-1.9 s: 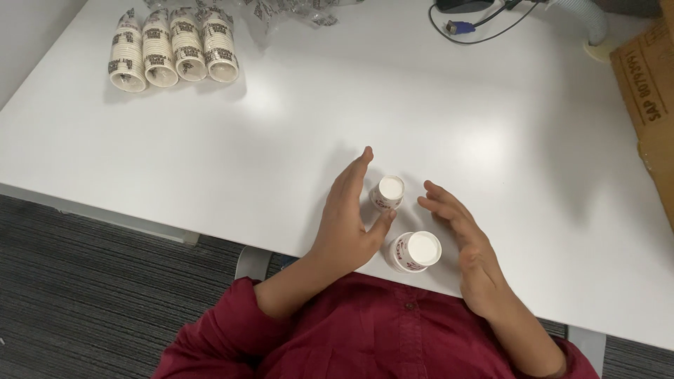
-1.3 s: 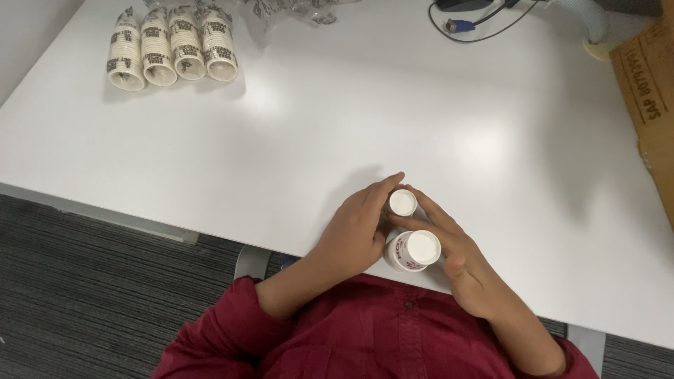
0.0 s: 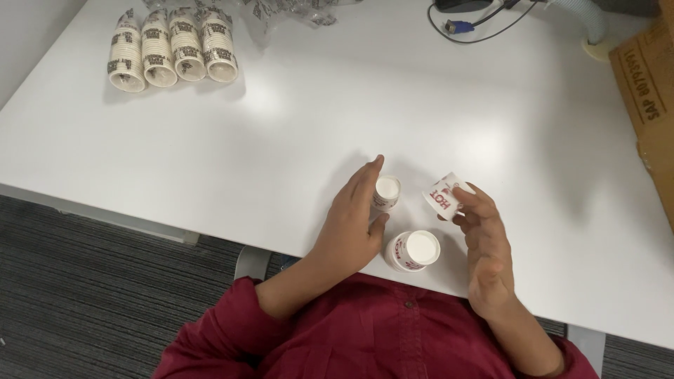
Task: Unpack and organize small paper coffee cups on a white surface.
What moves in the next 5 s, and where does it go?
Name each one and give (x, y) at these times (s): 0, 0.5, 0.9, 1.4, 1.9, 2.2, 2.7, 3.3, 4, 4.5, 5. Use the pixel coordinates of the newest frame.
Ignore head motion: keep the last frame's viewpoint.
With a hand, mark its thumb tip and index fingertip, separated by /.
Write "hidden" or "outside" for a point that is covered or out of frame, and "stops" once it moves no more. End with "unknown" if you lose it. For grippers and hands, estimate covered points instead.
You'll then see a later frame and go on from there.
white paper cup with red print: (448, 197) (473, 217) (476, 221) (475, 226) (471, 225) (462, 219) (453, 229) (440, 238) (427, 242) (420, 244) (424, 247)
left hand: (384, 217)/(379, 159) (402, 251)/(406, 212) (419, 284)/(422, 205) (413, 316)/(428, 220) (393, 352)/(444, 255) (385, 348)/(432, 249) (375, 345)/(419, 242) (374, 333)/(416, 243) (408, 263)/(425, 239) (397, 259)/(409, 242) (411, 267)/(424, 239)
right hand: (499, 263)/(460, 192) (480, 236)/(496, 221) (480, 237)/(505, 204) (468, 241)/(511, 209) (465, 253)/(495, 234) (478, 247)/(485, 225) (459, 251)/(473, 248) (443, 262)/(472, 239) (433, 261)/(454, 241) (425, 263)/(440, 248) (426, 265)/(437, 238)

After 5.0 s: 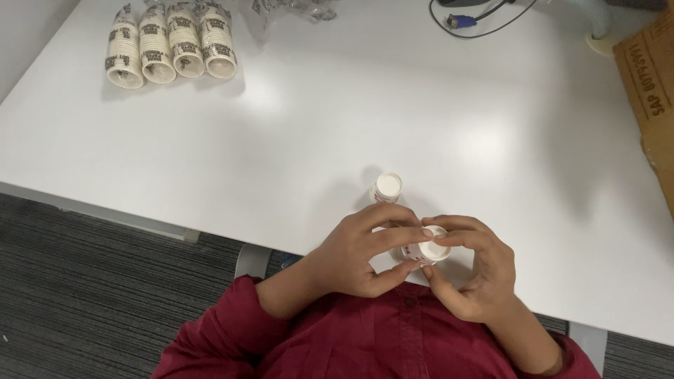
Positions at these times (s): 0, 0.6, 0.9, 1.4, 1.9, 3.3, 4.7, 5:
white paper cup with red print: (386, 188) (386, 188) (386, 188) (395, 201) (414, 194) (451, 229) (442, 234) (436, 240)
left hand: (414, 265)/(427, 237) (408, 279)/(430, 216) (380, 209)/(359, 151) (389, 219)/(393, 173) (393, 218)/(403, 176) (383, 342)/(436, 242) (384, 340)/(414, 230) (401, 278)/(414, 232)
right hand: (428, 263)/(440, 236) (436, 271)/(447, 199) (480, 237)/(439, 192) (471, 248)/(401, 223) (481, 253)/(410, 208) (450, 246)/(481, 202) (459, 249)/(471, 221) (452, 252)/(462, 229)

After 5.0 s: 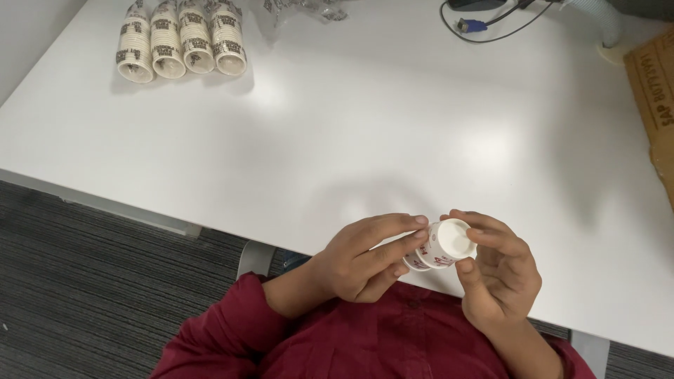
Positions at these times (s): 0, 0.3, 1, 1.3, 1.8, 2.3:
white paper cup with red print: (445, 243) (434, 247) (425, 246) (425, 249) (423, 226) (391, 248)
short stack of printed paper cups: (414, 264) (414, 264) (412, 255) (416, 253) (416, 235) (388, 253)
left hand: (409, 281)/(423, 235) (407, 256)/(418, 232) (410, 264)/(426, 242) (418, 274)/(431, 220) (414, 257)/(409, 214) (371, 245)/(382, 183)
right hand: (460, 255)/(471, 233) (441, 264)/(456, 242) (423, 269)/(443, 245) (411, 274)/(423, 219) (409, 255)/(424, 208) (459, 296)/(459, 247)

